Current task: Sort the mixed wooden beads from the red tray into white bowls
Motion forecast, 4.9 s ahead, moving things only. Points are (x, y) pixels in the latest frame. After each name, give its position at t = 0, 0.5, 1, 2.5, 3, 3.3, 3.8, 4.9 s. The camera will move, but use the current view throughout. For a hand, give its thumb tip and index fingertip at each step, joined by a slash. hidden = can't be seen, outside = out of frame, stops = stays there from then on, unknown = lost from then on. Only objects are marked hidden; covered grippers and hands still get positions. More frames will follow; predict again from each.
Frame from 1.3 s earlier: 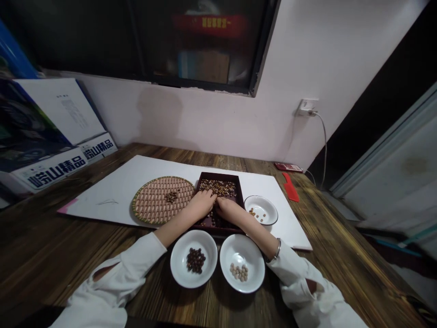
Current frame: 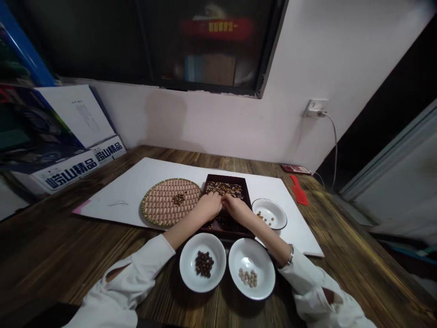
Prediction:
small pale wooden bead: hidden hidden hidden (233, 222) (234, 241) (232, 244) (234, 249) (256, 273)
right hand: (223, 203)/(221, 202) (225, 204)/(221, 202) (222, 204)/(223, 206) (235, 229)/(228, 230) (239, 243)/(233, 243) (236, 248)/(233, 246) (237, 254)/(234, 250) (237, 253)/(230, 255)

